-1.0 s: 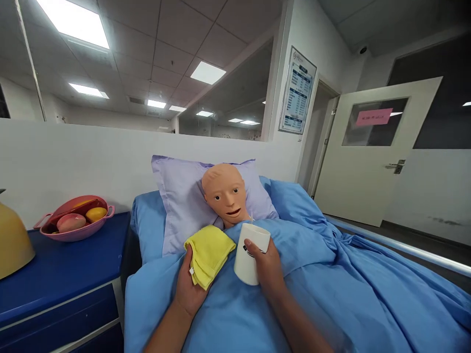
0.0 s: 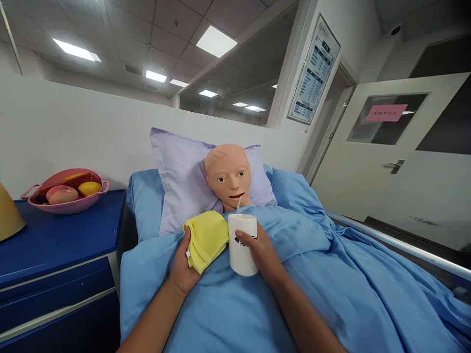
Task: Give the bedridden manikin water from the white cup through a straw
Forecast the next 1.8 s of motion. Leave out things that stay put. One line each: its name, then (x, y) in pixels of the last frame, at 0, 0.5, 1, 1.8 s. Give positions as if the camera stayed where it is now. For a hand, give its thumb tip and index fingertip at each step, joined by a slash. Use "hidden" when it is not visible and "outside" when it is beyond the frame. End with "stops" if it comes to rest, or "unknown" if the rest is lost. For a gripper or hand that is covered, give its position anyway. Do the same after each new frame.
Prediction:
white cup with straw: (243, 244) (245, 242) (247, 240) (250, 238)
right hand: (236, 229)/(237, 222) (242, 224)/(239, 224) (248, 224)/(242, 224) (249, 221)/(243, 216)

